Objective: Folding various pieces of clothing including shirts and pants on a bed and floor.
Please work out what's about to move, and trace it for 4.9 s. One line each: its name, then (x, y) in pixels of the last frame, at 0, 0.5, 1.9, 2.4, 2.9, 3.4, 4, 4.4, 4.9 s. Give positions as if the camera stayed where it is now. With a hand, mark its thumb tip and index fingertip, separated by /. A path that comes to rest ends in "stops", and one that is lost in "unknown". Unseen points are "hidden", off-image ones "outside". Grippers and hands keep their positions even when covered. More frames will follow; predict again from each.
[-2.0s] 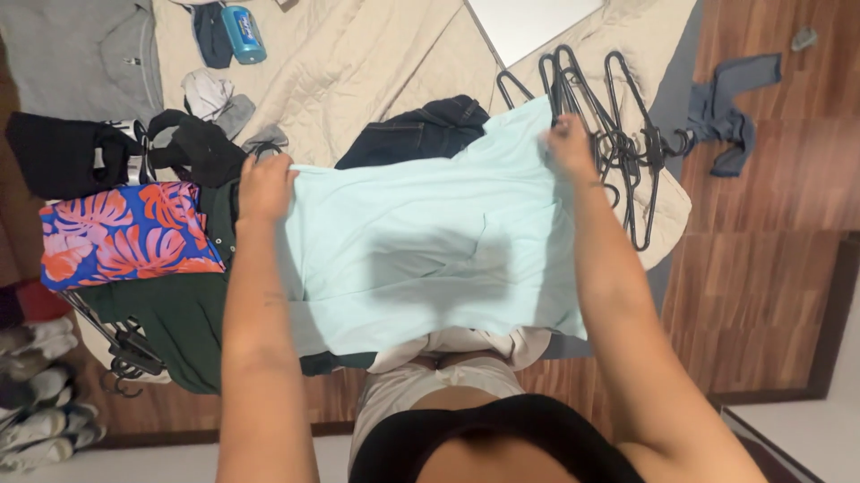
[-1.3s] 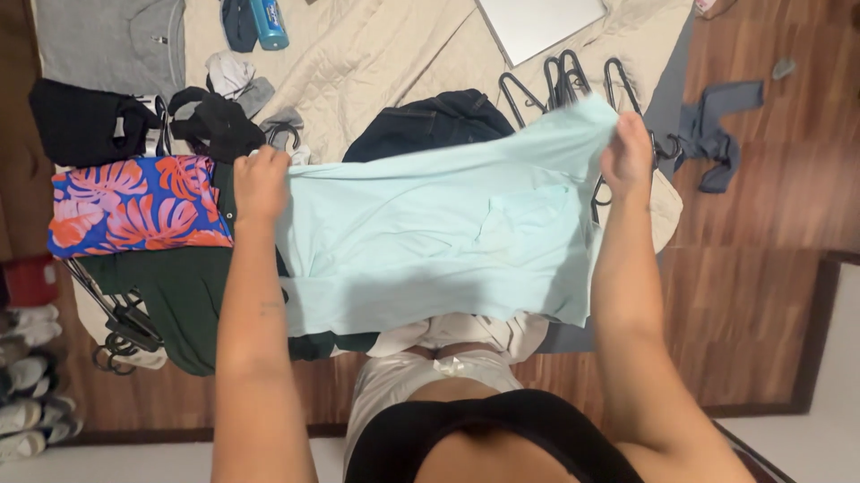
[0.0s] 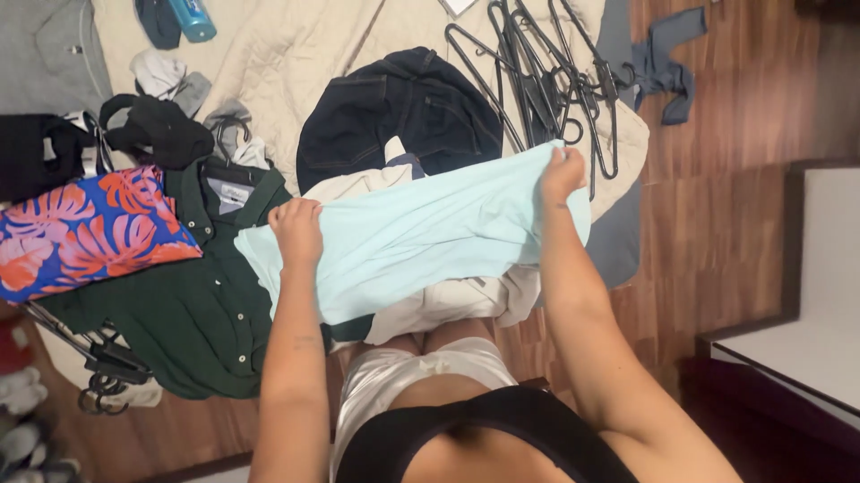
light mint-blue T-shirt: (423, 235) (424, 227) (448, 222) (438, 224) (435, 240) (434, 248) (424, 250) (429, 206) (411, 210)
left hand: (321, 209)/(319, 206) (390, 253)/(378, 217) (486, 265)/(493, 248) (482, 252)/(485, 226) (482, 249)/(474, 226) (481, 297)/(480, 272) (339, 259)/(338, 251) (233, 137)/(225, 110) (277, 205)/(242, 189)
right hand: (555, 149)/(562, 151) (488, 221)/(500, 192) (550, 260)/(570, 210) (550, 255)/(550, 232) (577, 239)/(559, 233) (578, 286)/(574, 279) (573, 203)/(555, 203) (594, 106)/(586, 95) (536, 119)/(537, 115)

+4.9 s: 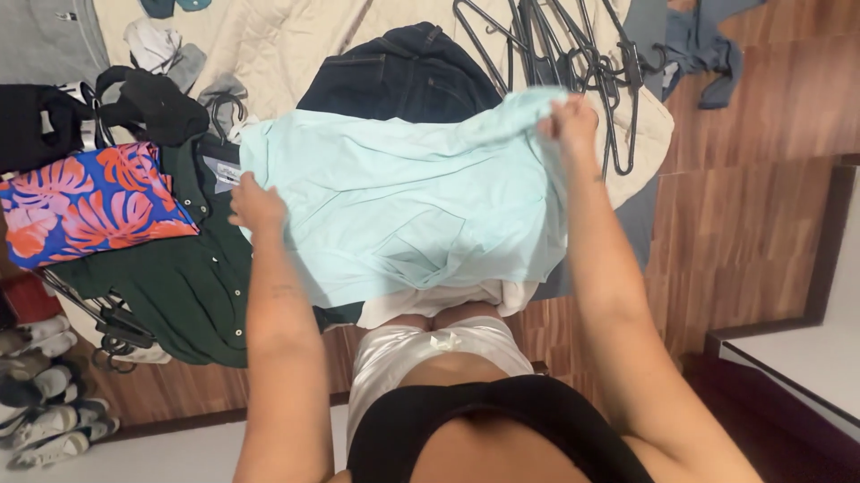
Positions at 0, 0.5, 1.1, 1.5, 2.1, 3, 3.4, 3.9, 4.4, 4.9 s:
light mint-blue T-shirt: (410, 199) (407, 204) (401, 204) (419, 222) (438, 256) (402, 196) (412, 219) (409, 228) (361, 94) (411, 221)
left hand: (275, 186)/(239, 168) (285, 216)/(263, 199) (302, 313)/(309, 311) (204, 293)/(202, 298) (76, 336)/(71, 330) (166, 263)/(154, 226) (219, 240)/(226, 230) (219, 303)/(208, 295) outside (243, 290)/(238, 280)
right hand: (549, 107)/(551, 102) (541, 178)/(554, 162) (508, 304)/(514, 269) (633, 245)/(642, 234) (783, 224)/(787, 210) (663, 217)/(668, 195) (628, 235)/(623, 223) (631, 282)/(629, 261) (832, 111)/(843, 97) (584, 285)/(583, 269)

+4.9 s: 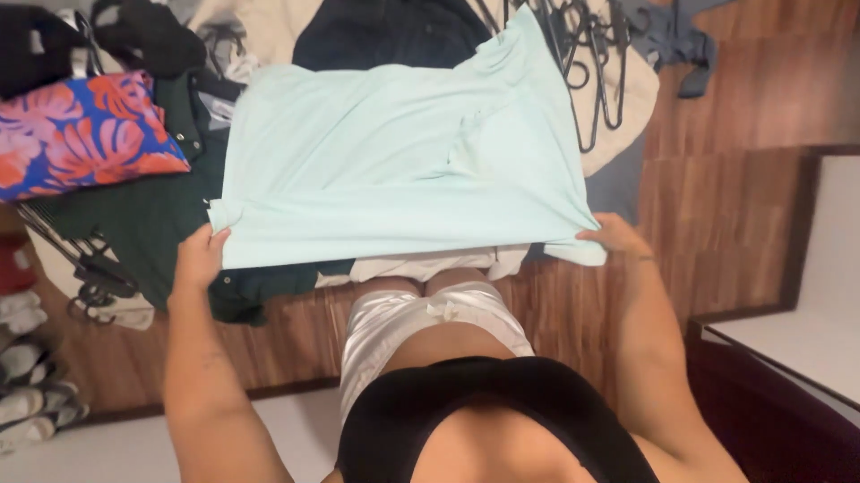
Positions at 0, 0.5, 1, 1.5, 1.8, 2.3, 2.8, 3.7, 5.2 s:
light mint-blue T-shirt: (403, 164) (408, 156) (410, 160) (412, 164) (407, 168) (418, 167) (424, 181) (422, 165) (500, 155)
left hand: (227, 229)/(222, 220) (248, 229)/(235, 226) (351, 259)/(338, 225) (287, 257)/(291, 253) (267, 222)/(239, 210) (253, 234)/(246, 237) (219, 262)/(212, 262) (450, 258)/(468, 234) (577, 195)/(579, 194)
right hand: (575, 236)/(574, 222) (546, 219)/(552, 211) (537, 232)/(544, 211) (572, 253)/(568, 244) (547, 244)/(553, 238) (575, 233)/(564, 236) (584, 261)/(584, 264) (559, 245)/(571, 226) (560, 240)/(584, 232)

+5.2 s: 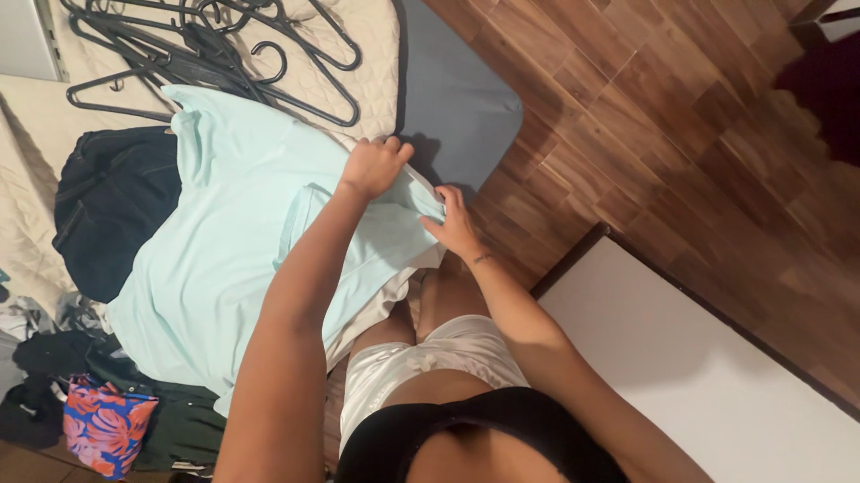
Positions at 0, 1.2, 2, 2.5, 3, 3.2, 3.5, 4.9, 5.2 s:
light mint-blue T-shirt: (262, 235) (260, 242) (242, 282) (245, 285) (248, 289) (244, 290) (234, 296) (226, 306) (249, 336)
left hand: (395, 161)/(398, 156) (398, 152)/(410, 142) (374, 276)/(363, 245) (305, 307)/(271, 298) (314, 303)/(313, 296) (299, 319)/(290, 304) (213, 291)/(192, 274) (119, 338)/(119, 331) (153, 403)/(152, 405)
right hand: (422, 216)/(437, 187) (440, 217)/(442, 188) (368, 232)/(352, 206) (338, 203)/(341, 187) (394, 254)/(384, 260) (386, 234)/(377, 234) (298, 150)/(292, 127) (264, 117)/(255, 102) (388, 205)/(365, 214)

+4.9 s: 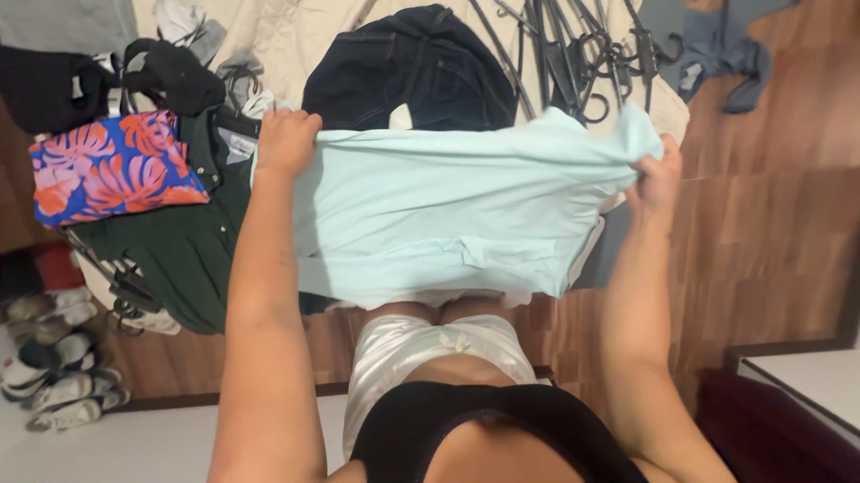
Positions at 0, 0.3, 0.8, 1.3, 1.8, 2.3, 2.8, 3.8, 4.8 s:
light mint-blue T-shirt: (443, 208) (416, 239) (411, 246) (412, 243) (422, 250) (419, 247) (440, 239) (434, 254) (418, 246)
left hand: (310, 139)/(316, 135) (276, 209)/(276, 211) (254, 251)/(257, 252) (274, 181)/(269, 183) (302, 228)/(275, 216) (473, 223)/(475, 198) (471, 198)/(475, 194) (489, 236)/(484, 228) (414, 198)/(416, 197)
right hand: (635, 156)/(651, 149) (593, 254)/(580, 246) (562, 286)/(557, 281) (428, 249)/(437, 212) (536, 244)/(571, 224) (579, 207)/(583, 209) (590, 199)/(598, 199) (579, 246)/(591, 238) (540, 209)/(542, 208)

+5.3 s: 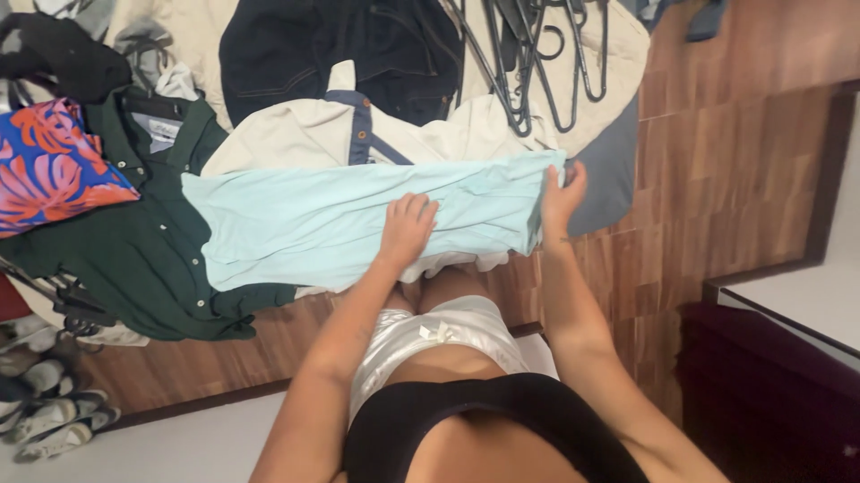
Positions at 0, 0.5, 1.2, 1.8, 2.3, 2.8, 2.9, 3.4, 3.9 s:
light mint-blue T-shirt: (376, 221) (379, 219) (386, 216) (375, 216) (365, 215) (362, 218) (364, 216) (348, 221) (319, 229)
left hand: (434, 219)/(437, 199) (459, 224)/(459, 218) (389, 165)/(393, 159) (337, 208)/(311, 178) (251, 228)/(229, 221) (221, 238)/(209, 231) (230, 236)/(221, 230) (222, 260)/(208, 243) (196, 234)/(189, 226)
right hand: (552, 165)/(576, 160) (561, 159)/(560, 161) (479, 196)/(492, 156) (442, 209)/(456, 168) (272, 273)/(256, 230) (254, 270)/(259, 235) (254, 276)/(258, 238) (225, 268)/(191, 249) (207, 255)/(197, 247)

